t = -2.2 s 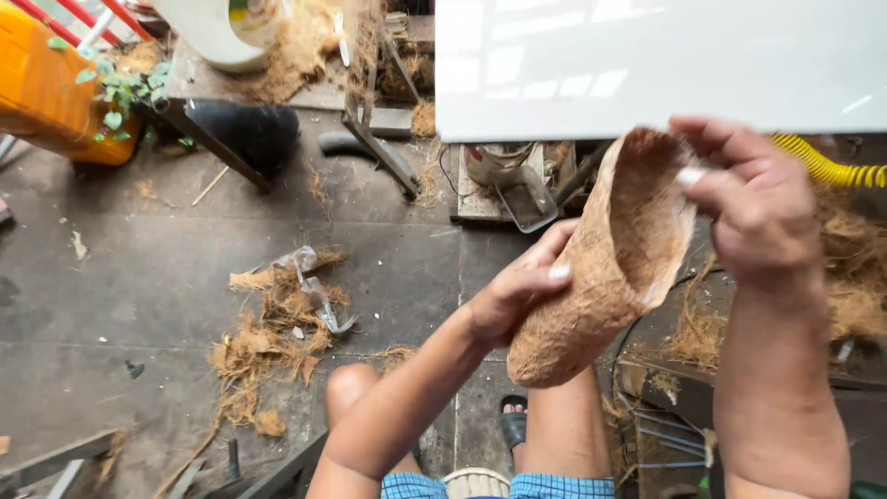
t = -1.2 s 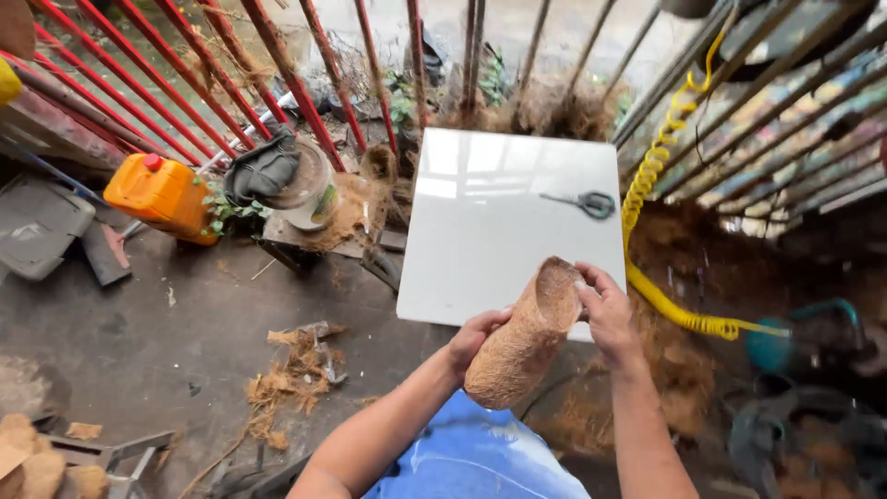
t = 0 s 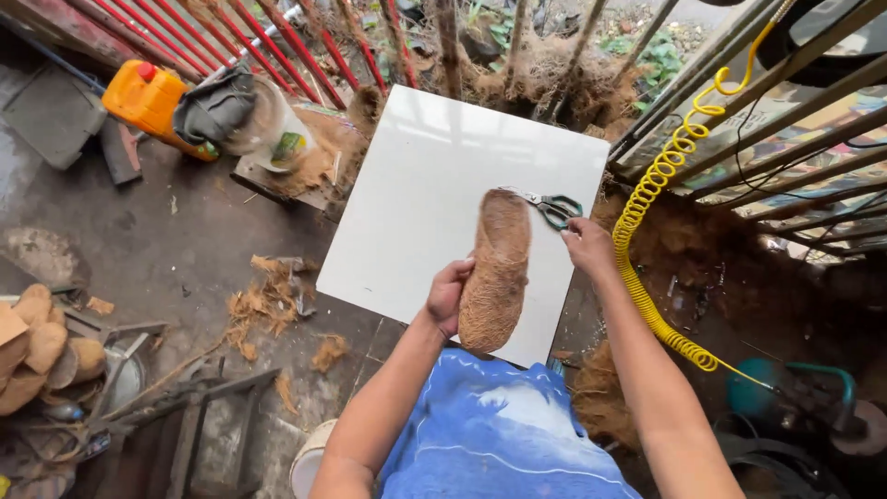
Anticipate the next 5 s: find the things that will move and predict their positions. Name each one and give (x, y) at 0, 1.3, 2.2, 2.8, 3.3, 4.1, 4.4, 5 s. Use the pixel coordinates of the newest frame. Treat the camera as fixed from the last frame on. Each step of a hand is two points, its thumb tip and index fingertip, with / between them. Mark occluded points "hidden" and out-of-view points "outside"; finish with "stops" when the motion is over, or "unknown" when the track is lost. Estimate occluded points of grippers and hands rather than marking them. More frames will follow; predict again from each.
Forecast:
brown coconut fiber slipper: (495, 270) (447, 241) (413, 272) (410, 276) (405, 285) (406, 283) (427, 263) (444, 264)
green-handled scissors: (543, 205) (534, 252) (513, 203) (505, 208) (516, 211) (518, 211) (497, 226) (491, 251)
left hand: (475, 261)/(504, 255) (424, 226)/(462, 228) (393, 247)/(426, 234) (389, 253)/(423, 238) (387, 266)/(428, 254) (388, 263)/(426, 246) (405, 253)/(421, 218) (422, 263)/(432, 219)
right hand: (562, 232)/(565, 222) (551, 270)/(559, 261) (548, 221)/(543, 196) (547, 220)/(541, 197) (561, 221)/(553, 204) (554, 223)/(553, 205) (520, 244)/(525, 233) (516, 262)/(513, 259)

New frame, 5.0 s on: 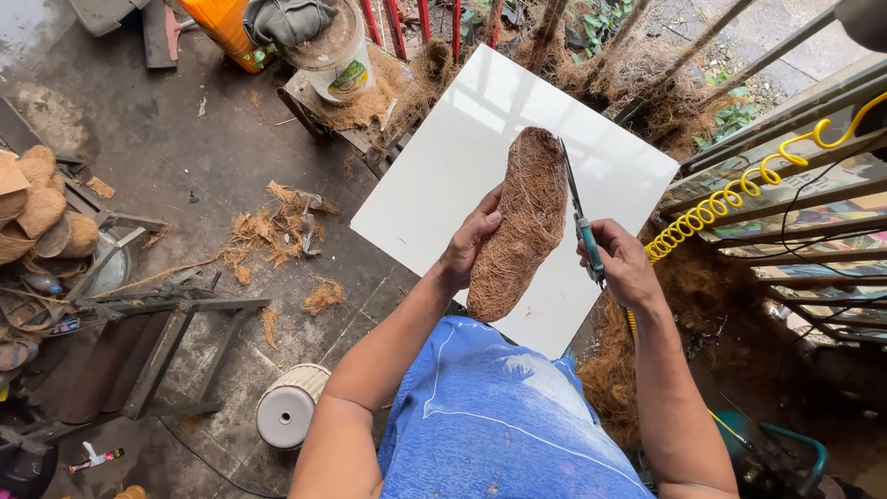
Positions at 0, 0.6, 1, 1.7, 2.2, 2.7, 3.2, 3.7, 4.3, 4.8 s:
brown coconut fiber slipper: (520, 225) (517, 232) (515, 235) (514, 215) (502, 206) (501, 185) (540, 203) (562, 222) (584, 228) (622, 229)
green-handled scissors: (581, 222) (595, 212) (604, 210) (609, 211) (555, 282) (547, 293) (556, 293) stops
left hand: (500, 217)/(518, 176) (503, 220)/(526, 187) (506, 226)/(531, 195) (491, 208)/(510, 183) (481, 177)/(518, 172) (467, 176)/(511, 159) (519, 208)/(525, 159) (563, 260)/(559, 205) (571, 262)/(562, 197) (603, 265)/(577, 199)
right hand: (583, 244)/(579, 240) (595, 232)/(600, 228) (607, 230)/(614, 222) (596, 236)/(602, 236) (553, 303)/(568, 298) (552, 294)/(558, 296) (576, 231)/(553, 217) (622, 217)/(605, 200) (614, 199)/(616, 191) (655, 235)/(664, 230)

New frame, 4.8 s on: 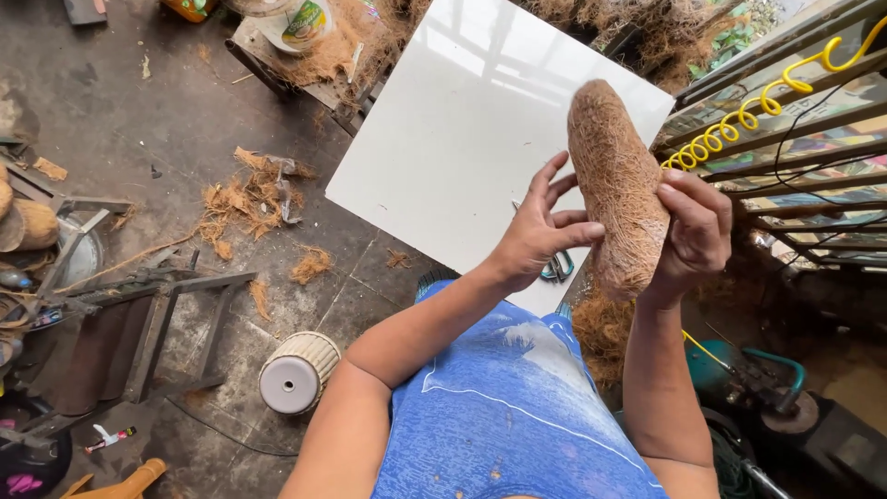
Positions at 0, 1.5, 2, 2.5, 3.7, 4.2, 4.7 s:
brown coconut fiber slipper: (617, 187) (681, 133) (667, 94) (669, 65) outside (789, 4) (788, 8)
metal spray gun with yellow coiled hose: hidden hidden hidden outside (863, 49) (852, 53) (847, 51)
left hand: (597, 229)/(566, 153) (612, 197)/(599, 194) (635, 168)/(600, 153) (643, 142)/(607, 126) (707, 80)/(663, 44) (713, 94)/(673, 55) (713, 96)/(674, 56)
right hand: (653, 193)/(663, 187) (787, 83)/(815, 42) unknown

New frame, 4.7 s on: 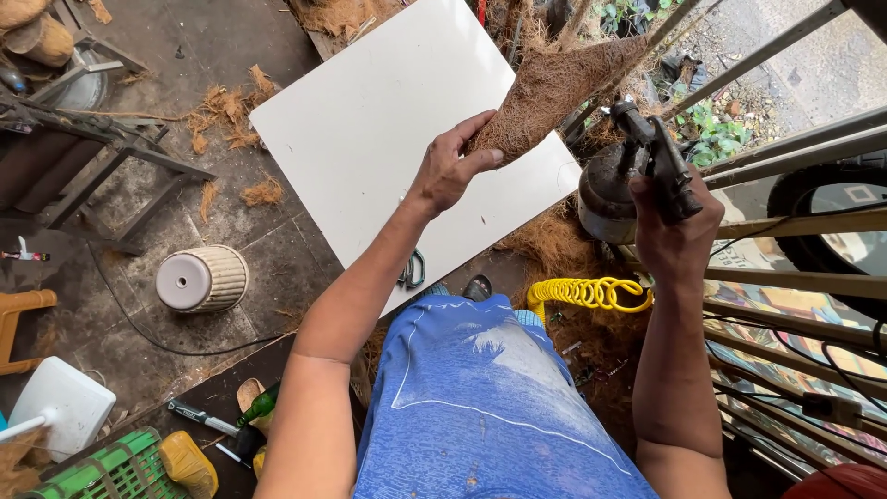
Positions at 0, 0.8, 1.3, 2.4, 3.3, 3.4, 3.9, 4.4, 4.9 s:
brown coconut fiber slipper: (552, 94) (546, 96) (543, 98) (546, 114) (481, 138) (460, 157) (443, 166) stops
metal spray gun with yellow coiled hose: (636, 173) (631, 177) (601, 196) (632, 178) (629, 197) (625, 215) (599, 255) (561, 250) (548, 249)
left hand: (503, 155)/(498, 110) (505, 154)/(492, 113) (511, 154)/(491, 113) (502, 166)/(494, 126) (472, 182)/(445, 146) (459, 199)/(431, 168) (512, 197)/(517, 165) (557, 223)/(595, 198) (544, 215)/(570, 205)
right hand: (639, 173)/(650, 183) (630, 187)/(641, 199) (597, 202)/(609, 200) (631, 172)/(648, 196) (662, 208)/(662, 185) (686, 236)/(656, 209) (671, 269)/(637, 241) (632, 261)/(608, 252) (621, 259)/(594, 237)

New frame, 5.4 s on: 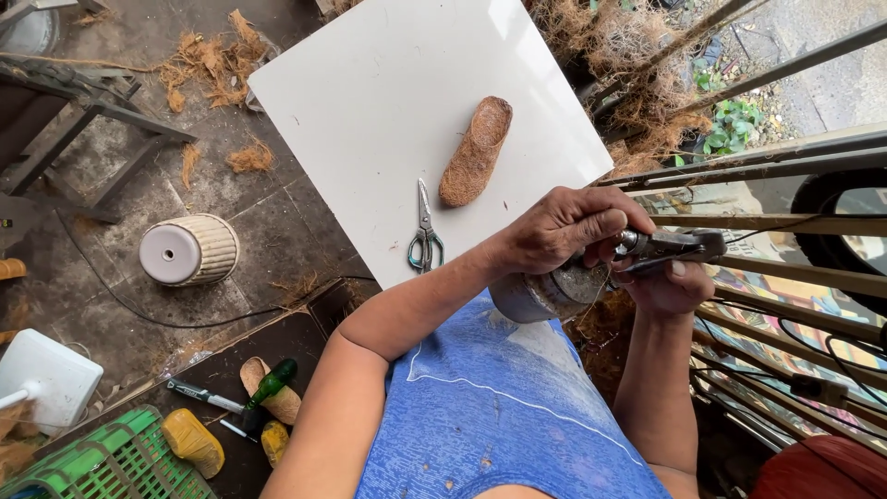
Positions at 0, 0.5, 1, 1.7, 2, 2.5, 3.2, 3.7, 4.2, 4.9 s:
brown coconut fiber slipper: (475, 151) (475, 151) (475, 151) (475, 151) (475, 151) (475, 151) (475, 151) (475, 151) (485, 149) (509, 154)
metal spray gun with yellow coiled hose: (607, 263) (600, 270) (597, 272) (595, 266) (598, 268) (592, 270) (590, 272) (589, 267) (616, 258) (604, 271)
left hand: (620, 216)/(651, 226) (611, 239)/(636, 230) (597, 247)/(636, 232) (594, 207)/(625, 222) (604, 239)/(629, 229) (594, 230)/(620, 223) (588, 244)/(615, 229) (583, 244)/(616, 213) (465, 171)/(482, 146) (506, 170)/(492, 150)
right hand: (671, 268)/(641, 234) (664, 270)/(632, 229) (663, 272)/(622, 231) (658, 267)/(616, 232) (661, 265)/(616, 229) (651, 267)/(605, 236) (650, 270)/(603, 235) (651, 264)/(613, 239) (638, 267)/(624, 252) (598, 278)/(604, 266)

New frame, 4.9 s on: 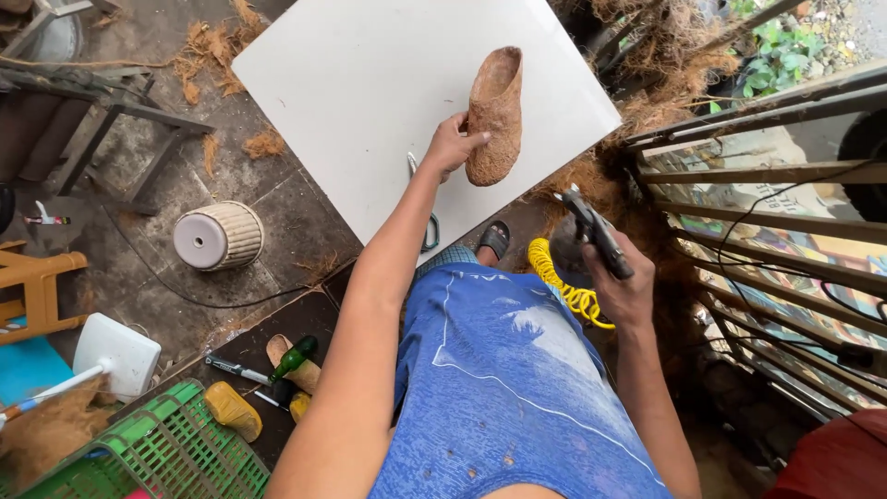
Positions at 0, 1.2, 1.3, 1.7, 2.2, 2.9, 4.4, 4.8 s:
brown coconut fiber slipper: (495, 116) (515, 87) (513, 94) (513, 129) (502, 135) (511, 141) (570, 99) (572, 107)
metal spray gun with yellow coiled hose: (588, 238) (566, 188) (564, 192) (568, 205) (564, 234) (611, 230) (618, 166) (637, 175)
left hand: (492, 134)/(479, 114) (496, 123)/(495, 85) (495, 126)/(495, 89) (492, 156)/(495, 119) (501, 151)/(489, 111) (499, 112)/(474, 104) (509, 110)/(522, 117) (507, 113)/(521, 120)
right hand: (581, 246)/(589, 233) (561, 199)/(569, 202) (559, 200)/(566, 213) (570, 197)/(573, 215) (566, 233)/(565, 241) (607, 232)/(608, 223) (608, 164)/(616, 164) (638, 170)/(640, 185)

